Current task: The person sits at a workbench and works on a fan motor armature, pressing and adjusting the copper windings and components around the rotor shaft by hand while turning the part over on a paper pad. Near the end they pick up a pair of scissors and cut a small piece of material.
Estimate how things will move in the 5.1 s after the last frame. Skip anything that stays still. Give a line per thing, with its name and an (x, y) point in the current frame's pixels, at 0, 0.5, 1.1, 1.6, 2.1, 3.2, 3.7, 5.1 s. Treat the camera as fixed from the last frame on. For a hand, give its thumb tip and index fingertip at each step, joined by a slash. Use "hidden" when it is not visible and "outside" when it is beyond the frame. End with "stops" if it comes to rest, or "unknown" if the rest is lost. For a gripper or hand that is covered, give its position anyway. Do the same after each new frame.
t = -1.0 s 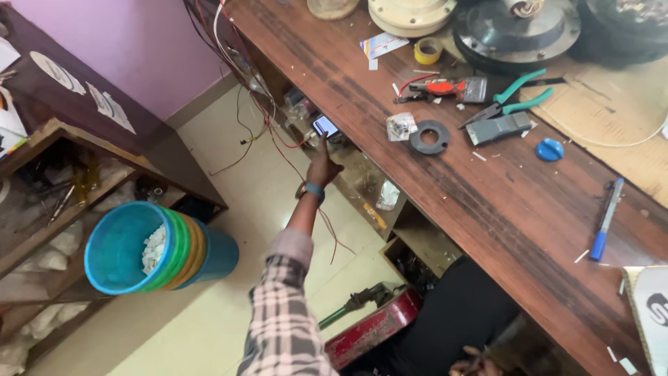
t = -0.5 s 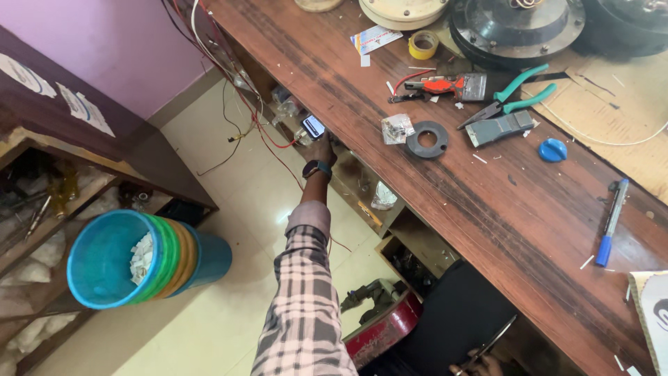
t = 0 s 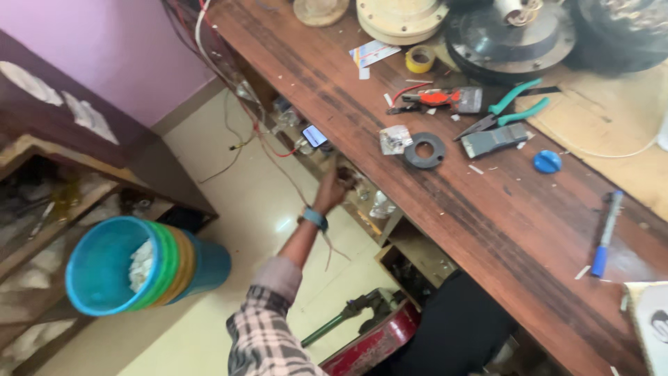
small white paper piece: hidden (411, 258) (516, 349) outside outside hidden hidden (533, 372)
left hand: (372, 165)/(352, 132) (411, 259)/(410, 253) (513, 357)/(516, 340) outside outside (541, 365)/(540, 368) (550, 356)/(550, 359) (530, 360)/(529, 360)
right hand: (471, 339)/(451, 329) (490, 340)/(460, 332) outside outside outside (523, 370)/(547, 367) outside/(533, 370) outside

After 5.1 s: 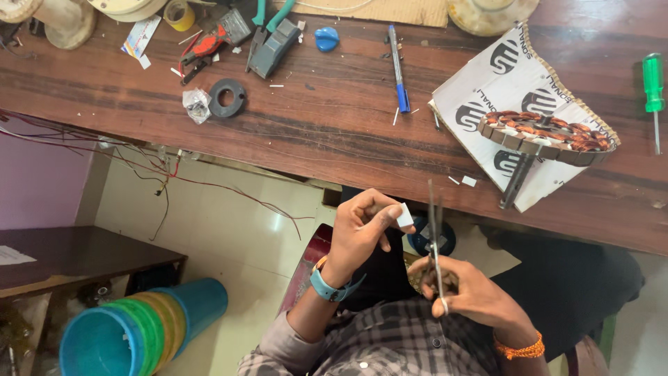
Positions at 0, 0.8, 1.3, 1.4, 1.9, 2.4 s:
metal scissors: (434, 249) (422, 265) (415, 262) (415, 262) (460, 249) (463, 257)
small white paper piece: (404, 215) (406, 225) (399, 223) (398, 222) (380, 205) (406, 258)
left hand: (395, 208)/(400, 208) (401, 215)/(403, 219) (395, 211)/(396, 216) (394, 211)/(395, 216) (380, 200)/(390, 195) (403, 260)/(406, 243)
right hand: (428, 310)/(411, 276) (417, 327)/(405, 292) (412, 319)/(402, 294) (411, 319)/(400, 294) (422, 301)/(415, 279) (408, 261)/(412, 248)

